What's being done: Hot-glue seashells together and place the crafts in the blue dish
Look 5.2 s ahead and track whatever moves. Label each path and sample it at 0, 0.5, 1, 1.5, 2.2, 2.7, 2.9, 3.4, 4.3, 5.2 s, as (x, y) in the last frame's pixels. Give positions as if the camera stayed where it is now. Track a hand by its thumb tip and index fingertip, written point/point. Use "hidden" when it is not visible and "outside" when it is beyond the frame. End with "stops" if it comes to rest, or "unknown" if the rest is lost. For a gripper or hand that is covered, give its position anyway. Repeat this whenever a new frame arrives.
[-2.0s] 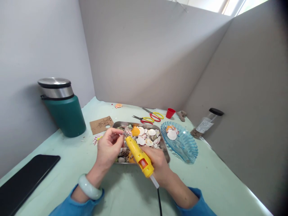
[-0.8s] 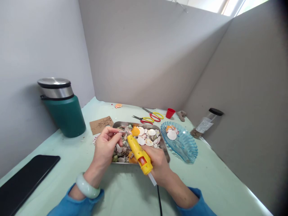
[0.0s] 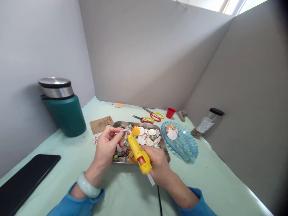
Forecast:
yellow hot glue gun: (139, 154) (139, 154) (138, 154) (139, 154) (140, 152) (137, 156) (136, 156) (137, 155) (137, 156) (153, 149)
small slender speckled shell: (123, 130) (124, 132) (123, 133) (123, 133) (123, 133) (123, 134) (124, 135) (122, 133) (124, 135) (125, 147)
left hand: (124, 133)/(120, 132) (125, 134)/(121, 133) (125, 134)/(121, 132) (125, 134)/(121, 133) (124, 133)/(120, 134) (125, 134)/(121, 134) (126, 134)/(121, 136) (124, 133)/(120, 134) (127, 135)/(123, 136) (124, 141)/(120, 145)
right hand: (138, 159)/(137, 153) (139, 160)/(136, 153) (138, 160)/(137, 153) (138, 159)/(137, 153) (139, 158)/(137, 153) (137, 159)/(136, 154) (136, 161)/(136, 155) (136, 159)/(136, 152) (136, 160)/(136, 152) (149, 149)/(148, 147)

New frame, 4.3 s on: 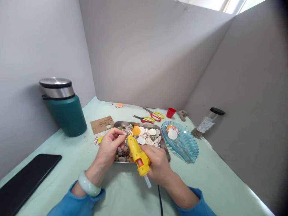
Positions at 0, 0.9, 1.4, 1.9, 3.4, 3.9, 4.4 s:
yellow hot glue gun: (138, 155) (153, 149) (153, 142) (154, 144) (156, 144) (153, 148) (161, 148)
small slender speckled shell: (125, 134) (126, 147) (130, 142) (131, 146) (128, 152) hidden hidden
left hand: (128, 134)/(123, 136) (125, 141)/(121, 144) (131, 143)/(126, 146) (132, 142)/(126, 149) (131, 150)/(126, 156) unknown
right hand: (137, 159)/(137, 152) (150, 149)/(149, 147) (150, 150)/(149, 147) (149, 148)/(149, 146) (152, 150)/(153, 150) (150, 152)/(148, 146) (151, 150)/(152, 146)

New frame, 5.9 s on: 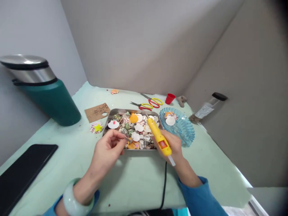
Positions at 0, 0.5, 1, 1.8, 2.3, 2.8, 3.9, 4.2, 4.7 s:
yellow hot glue gun: (159, 137) (155, 142) (151, 135) (148, 134) (146, 135) (145, 136) (145, 137) (145, 138) (147, 138)
small slender speckled shell: (127, 139) (134, 133) (135, 123) stops
left hand: (127, 140)/(123, 140) (138, 133)/(131, 131) (137, 124)/(129, 122) (138, 124)/(132, 121) stops
right hand: (157, 142)/(155, 137) (153, 149)/(153, 147) (151, 143)/(149, 141) (154, 144)/(148, 138) (150, 144)/(146, 137) (149, 142)/(145, 134) (150, 143)/(146, 134) (149, 144)/(146, 134) (151, 144)/(147, 135)

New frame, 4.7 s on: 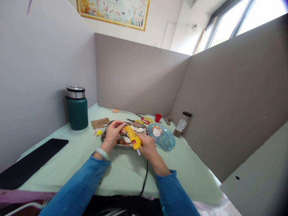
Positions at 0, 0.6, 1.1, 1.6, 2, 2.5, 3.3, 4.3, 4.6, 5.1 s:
small slender speckled shell: (125, 124) (125, 124) (124, 123) (125, 124) (124, 124) (125, 125) (123, 124) (119, 123) stops
left hand: (126, 124)/(123, 124) (127, 125)/(124, 124) (125, 124)/(123, 122) (127, 125)/(125, 123) (126, 124)/(123, 124) (127, 125)/(123, 125) (125, 124)/(122, 124) (121, 123)/(117, 122) (121, 123)/(117, 123) (119, 123)/(115, 122)
right hand: (136, 142)/(133, 135) (136, 142)/(134, 135) (135, 142)/(133, 136) (134, 142)/(133, 137) (136, 142)/(134, 136) (136, 142)/(134, 135) (137, 142)/(134, 135) (129, 143)/(130, 138) (137, 143)/(137, 137) (117, 130)/(117, 128)

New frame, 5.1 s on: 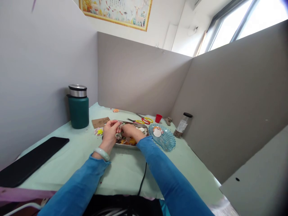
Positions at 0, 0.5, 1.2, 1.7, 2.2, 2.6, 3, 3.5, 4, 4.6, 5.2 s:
small slender speckled shell: (120, 123) (123, 124) (129, 126) (129, 126) (129, 126) (130, 127) (130, 127) (131, 126) stops
round green snail shell: hidden (142, 123) (136, 124) (133, 126) (133, 127) (133, 127) (133, 128) (134, 126) (135, 126) (133, 127) (133, 129)
left hand: (121, 123)/(117, 122) (125, 124)/(121, 124) (130, 127)/(127, 126) (130, 127)/(127, 126) (129, 127)/(127, 127) (129, 128)/(128, 127) (129, 128)/(129, 128) (130, 127)/(129, 126) (134, 130)/(133, 125) stops
right hand: (118, 130)/(118, 127) (143, 119)/(138, 124) (138, 127)/(137, 121) (132, 131)/(134, 123) (132, 132)/(133, 125) (132, 132)/(133, 125) (132, 131)/(133, 126) (133, 131)/(134, 124) (139, 125)/(134, 125) (139, 125)/(138, 124) (137, 128)/(136, 128)

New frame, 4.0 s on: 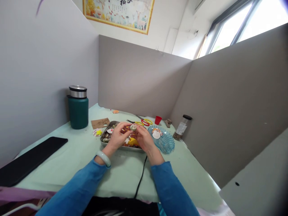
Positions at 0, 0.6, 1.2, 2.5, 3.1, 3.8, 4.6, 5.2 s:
right hand: (137, 126)/(133, 126) (138, 126)/(136, 125) (135, 129)/(134, 130) (137, 127)/(134, 125) (135, 129)/(134, 130) (136, 130)/(133, 131) stops

